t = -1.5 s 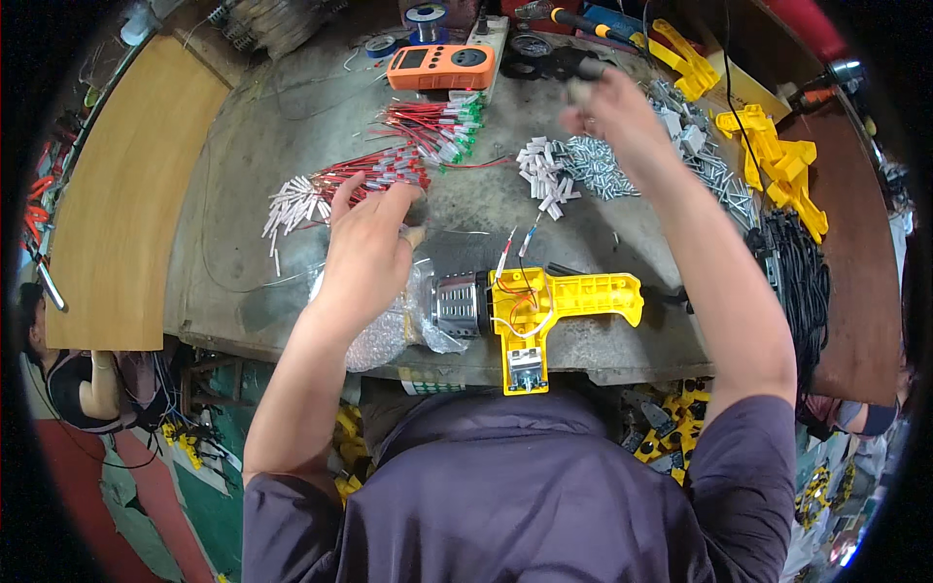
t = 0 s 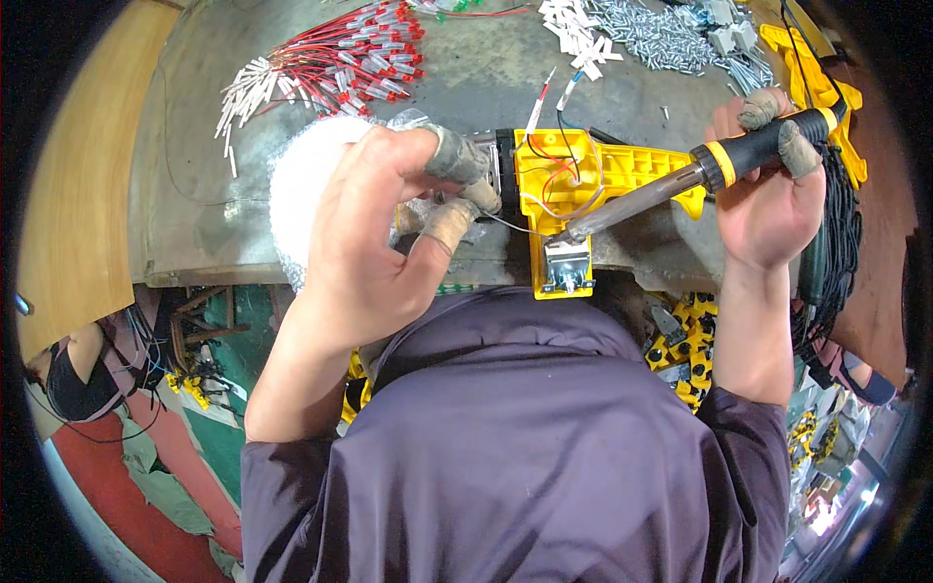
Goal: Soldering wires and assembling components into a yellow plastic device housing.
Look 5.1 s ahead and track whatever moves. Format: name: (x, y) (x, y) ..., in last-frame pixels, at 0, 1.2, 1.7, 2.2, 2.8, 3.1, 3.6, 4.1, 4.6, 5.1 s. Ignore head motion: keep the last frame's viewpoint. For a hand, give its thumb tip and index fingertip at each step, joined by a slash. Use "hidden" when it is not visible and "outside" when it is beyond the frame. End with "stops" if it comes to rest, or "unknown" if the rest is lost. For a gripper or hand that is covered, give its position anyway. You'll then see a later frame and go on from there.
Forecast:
black and yellow soldering iron: (703, 169) (701, 172) (696, 169) (709, 195) (708, 189) (704, 185) (700, 186) (701, 185) (729, 184) (746, 166)
white lead wire with sleeve: (536, 109) hidden (531, 190) (545, 198) (544, 197) (548, 197) (547, 203) (546, 204) (542, 205) (536, 205)
left hand: (440, 216)/(447, 153) (521, 158)/(505, 59) (514, 213)/(532, 104) (525, 210)/(571, 120) (524, 215)/(561, 116) (529, 220)/(576, 125) (536, 221)/(592, 124) (535, 219)/(585, 128) (532, 224)/(585, 130) (515, 231)/(566, 97)
right hand: (793, 136)/(758, 106) (786, 148)/(759, 114) (786, 142)/(757, 110) (796, 154)/(759, 121) (790, 167)/(753, 144) (784, 162)/(748, 141) (780, 162)/(743, 135) (791, 152)/(766, 128) (797, 155)/(772, 144) (794, 162)/(771, 144)

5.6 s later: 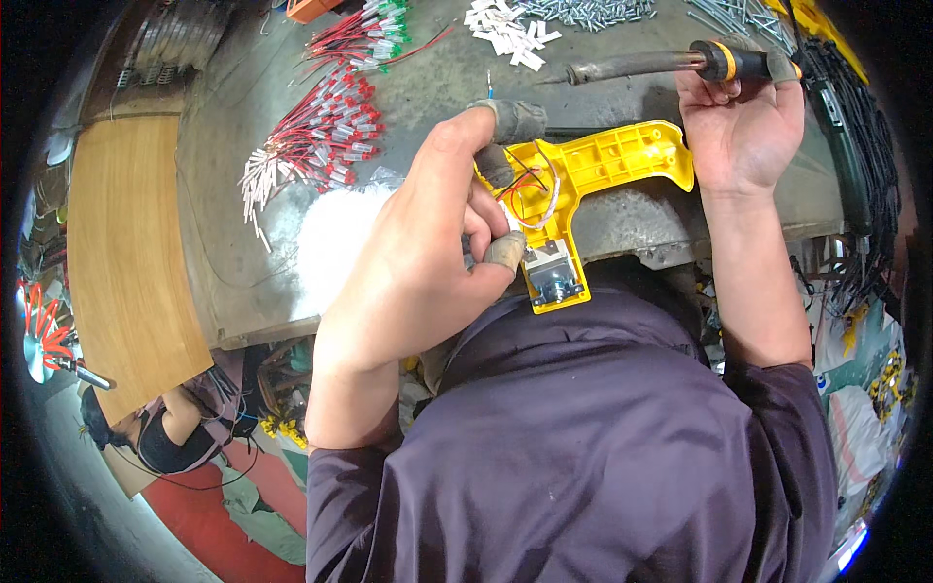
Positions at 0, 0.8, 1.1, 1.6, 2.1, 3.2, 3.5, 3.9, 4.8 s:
black and yellow soldering iron: (700, 60) (708, 101) (706, 101) (706, 101) (706, 103) (704, 104) (709, 103) (668, 126) (656, 135)
white lead wire with sleeve: (509, 216) (506, 216) (506, 216) (505, 217) (494, 176) (494, 176) (494, 176) hidden hidden
right hand: (778, 73)/(747, 57) (766, 68)/(729, 58) (765, 68)/(727, 57) (762, 66)/(726, 56) (763, 66)/(728, 59) (761, 63)/(723, 57) (762, 57)/(721, 48) (741, 47)/(697, 46) (730, 66)/(689, 51)

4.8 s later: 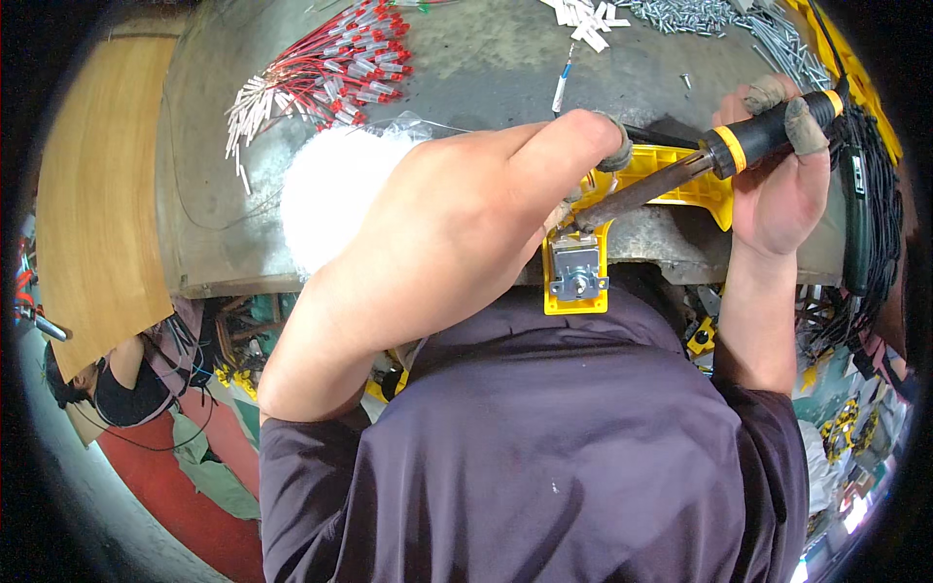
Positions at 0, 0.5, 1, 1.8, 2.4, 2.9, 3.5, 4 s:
black and yellow soldering iron: (709, 157) (722, 160) (748, 166) (812, 148) (796, 149) (789, 142) (779, 131) (761, 184)
left hand: (523, 208)/(596, 147) (523, 213)/(588, 150) (515, 214)/(580, 148) (519, 223)/(576, 160) (520, 220)/(572, 164) (506, 221)/(568, 157) (433, 131)/(433, 57) (373, 150)/(377, 109)
right hand: (802, 123)/(764, 91) (807, 126)/(767, 100) (836, 146)/(792, 112) (866, 131)/(840, 109) (851, 110)/(817, 86) (855, 126)/(822, 96) (848, 117)/(817, 86) (834, 151)/(808, 130)

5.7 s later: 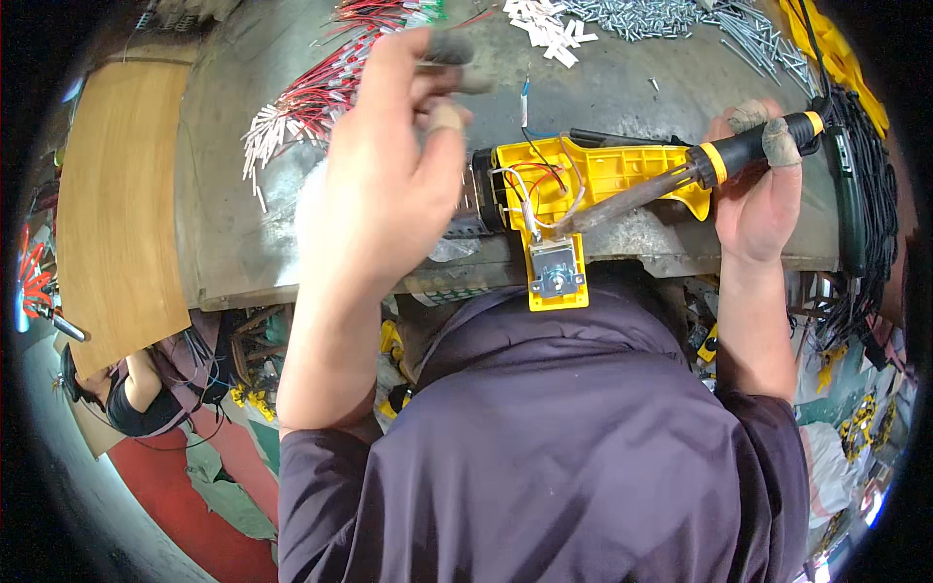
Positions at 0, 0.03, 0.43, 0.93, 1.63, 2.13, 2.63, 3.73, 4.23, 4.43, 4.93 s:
black and yellow soldering iron: (695, 169) (695, 169) (697, 170) (696, 172) (703, 207) (709, 218) (742, 212) (727, 223) (733, 223) (776, 211) outside
blue lead wire with white sleeve: (525, 108) (525, 108) (544, 153) (565, 211) (564, 218) (563, 220) hidden (562, 221) (559, 224) (561, 214) hidden
left hand: (440, 109)/(428, 42) (454, 104)/(435, 34) (533, 191)/(530, 98) (526, 208)/(570, 141) (537, 216)/(579, 166) (535, 217)/(582, 168) unknown
right hand: (780, 133)/(746, 101) (780, 133)/(747, 100) (781, 134)/(749, 101) (784, 141)/(753, 103) (797, 201)/(765, 158) (809, 222)/(773, 176) (839, 219)/(800, 173) (830, 234)/(795, 179) (840, 237)/(805, 188) (869, 239)/(834, 194) unknown

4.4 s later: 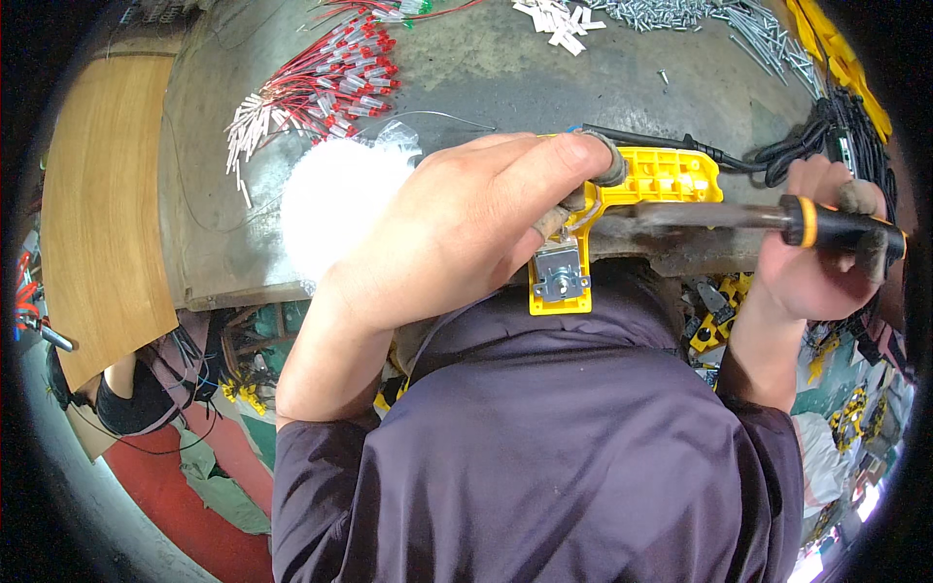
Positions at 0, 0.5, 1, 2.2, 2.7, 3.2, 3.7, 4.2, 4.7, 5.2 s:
black and yellow soldering iron: (784, 220) outside hidden hidden hidden hidden hidden hidden hidden hidden
yellow tool housing with wrapped heating plate: (592, 194) (592, 194) (592, 194) (587, 217) (583, 219) (582, 208) (578, 198) (579, 198) (576, 188) (579, 182)
left hand: (534, 222)/(595, 165) (540, 232)/(592, 189) (533, 218)/(595, 176) (531, 226)/(591, 185) (519, 235)/(582, 194) (504, 217)/(577, 185) (532, 219)/(587, 158) (532, 211)/(579, 155) (494, 235)/(551, 189) (505, 224)/(559, 183)

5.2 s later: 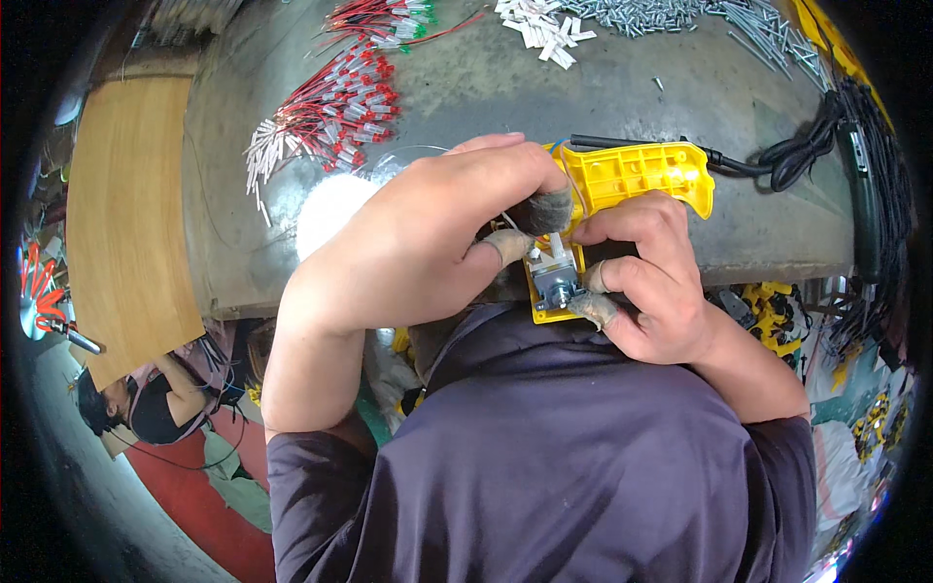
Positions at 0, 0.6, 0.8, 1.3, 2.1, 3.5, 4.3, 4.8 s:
yellow tool housing with wrapped heating plate: (574, 192) (565, 194) (534, 200) (555, 194) (530, 176) (509, 186) (511, 168) (511, 168)
metal thermostat switch: (555, 284) (553, 279) (547, 280) (547, 280) (547, 280) (544, 192) (501, 108) (530, 105)
black power cord with plug: (799, 152) (799, 152) (799, 152) (793, 163) outside outside stops
white lead wire with sleeve: (520, 236) (510, 221) stops
left hand: (501, 238)/(547, 196) (504, 247)/(547, 200) (465, 257)/(460, 196) (470, 258)/(454, 169) (464, 236)/(431, 153) (548, 244)/(466, 166) (482, 121)/(480, 52) (511, 144)/(475, 65)
right hand: (587, 298)/(609, 285) (588, 301)/(600, 281) (796, 149)/(799, 117) unknown

